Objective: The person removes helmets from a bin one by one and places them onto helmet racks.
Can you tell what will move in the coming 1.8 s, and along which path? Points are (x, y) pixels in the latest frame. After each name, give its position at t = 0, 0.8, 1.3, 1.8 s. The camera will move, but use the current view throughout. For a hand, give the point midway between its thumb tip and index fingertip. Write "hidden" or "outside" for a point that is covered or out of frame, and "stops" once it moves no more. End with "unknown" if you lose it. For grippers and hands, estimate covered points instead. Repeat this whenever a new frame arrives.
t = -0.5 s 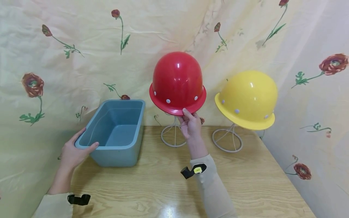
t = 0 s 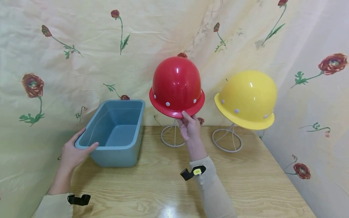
red hard hat: (177, 87) (176, 93) (176, 95) hidden

